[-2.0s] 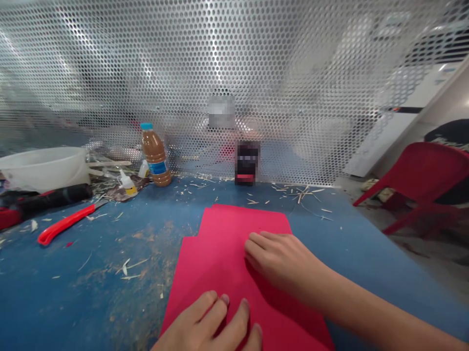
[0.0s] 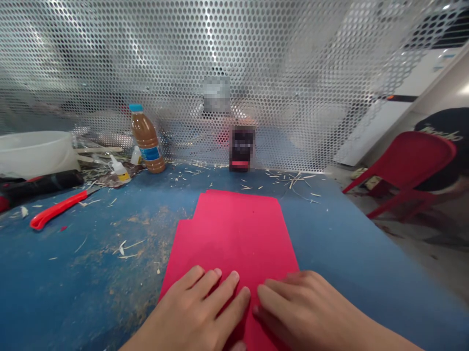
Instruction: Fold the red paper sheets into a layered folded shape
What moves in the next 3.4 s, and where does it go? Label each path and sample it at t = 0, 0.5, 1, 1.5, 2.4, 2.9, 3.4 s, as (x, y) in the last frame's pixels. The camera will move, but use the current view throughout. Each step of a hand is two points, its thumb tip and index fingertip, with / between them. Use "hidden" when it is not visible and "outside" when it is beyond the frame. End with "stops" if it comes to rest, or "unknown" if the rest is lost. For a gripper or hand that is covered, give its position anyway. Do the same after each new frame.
left hand: (249, 331)/(248, 294) (249, 330)/(250, 293) (249, 335)/(249, 296) (242, 321)/(244, 294) (247, 324)/(245, 292) (250, 330)/(245, 294) (246, 336)/(242, 298)

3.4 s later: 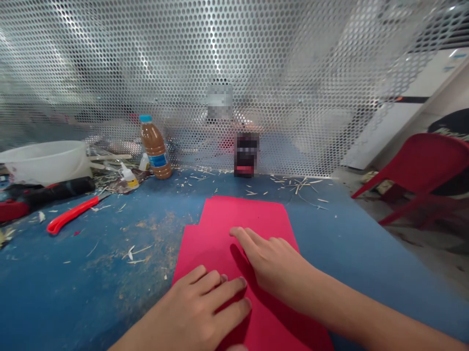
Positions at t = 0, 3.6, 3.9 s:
left hand: (254, 346)/(249, 306) (189, 248)/(195, 223) (203, 252)/(194, 222)

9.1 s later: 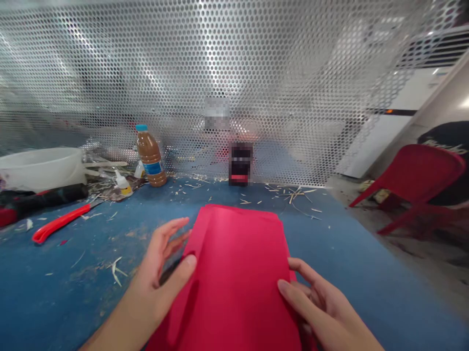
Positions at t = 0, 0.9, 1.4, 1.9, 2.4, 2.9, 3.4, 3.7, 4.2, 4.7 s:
red paper sheet: (236, 281) (232, 273) (233, 269) (236, 269) (233, 274) (236, 275) (236, 276) (236, 277) (235, 274) (234, 273)
left hand: (188, 249)/(186, 224) (214, 302)/(227, 274) (212, 309)/(213, 306) (201, 318)/(213, 298) (205, 299)/(218, 283) (216, 350)/outside (220, 326)/(232, 316) (220, 336)/(232, 331) (222, 331)/(230, 326) (213, 318)/(215, 319)

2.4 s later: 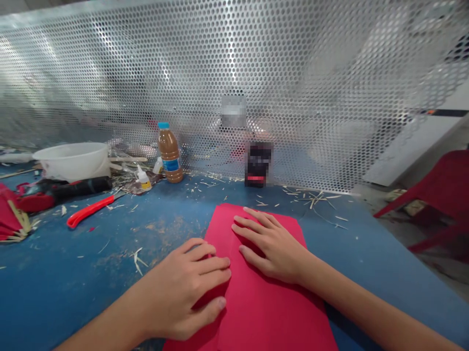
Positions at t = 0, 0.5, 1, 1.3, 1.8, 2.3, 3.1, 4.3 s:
red paper sheet: (251, 277) (255, 278) (256, 280) (256, 281) (255, 278) (253, 276) (249, 283) (262, 287)
left hand: (224, 300)/(236, 284) outside (242, 330)/(253, 320) (242, 341)/(252, 336) (245, 335)/(251, 331) (235, 321)/(234, 321) (218, 290)/(237, 298) (204, 272)/(221, 262)
right hand: (243, 247)/(231, 230) (243, 249)/(232, 230) (237, 268)/(226, 240) (234, 284)/(223, 249) (232, 229)/(240, 226) (260, 234)/(258, 225) (281, 284)/(270, 250) (312, 263)/(294, 248)

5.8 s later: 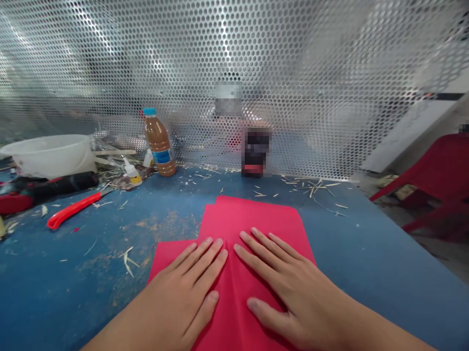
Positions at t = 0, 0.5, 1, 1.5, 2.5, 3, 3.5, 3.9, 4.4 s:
red paper sheet: (233, 294) (233, 296) (239, 281) (241, 271) (240, 273) (241, 274) (240, 272) (241, 273) (241, 281)
left hand: (214, 295)/(230, 263) (214, 294)/(236, 259) (213, 274)/(219, 236) (214, 268)/(216, 229) unknown
right hand: (250, 301)/(235, 247) (248, 306)/(237, 248) (255, 265)/(247, 228) (252, 255)/(246, 223) (252, 256)/(249, 223) (252, 257)/(249, 223) (255, 259)/(252, 225) (260, 258)/(255, 224) unknown

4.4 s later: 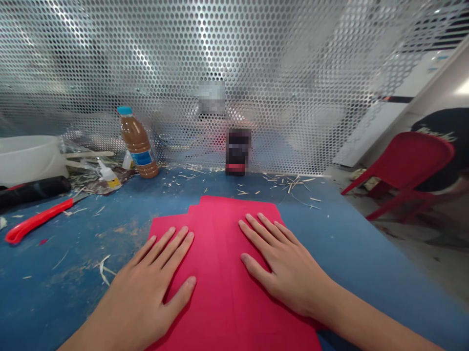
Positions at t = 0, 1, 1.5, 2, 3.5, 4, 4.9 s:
red paper sheet: (223, 278) (220, 283) (212, 276) (208, 278) (205, 275) (205, 276) (204, 278)
left hand: (191, 278)/(197, 236) (202, 304)/(221, 291) (219, 336)/(238, 316) (213, 324)/(229, 307) (210, 311)/(220, 298) (210, 308)/(222, 296) (226, 344)/(248, 330)

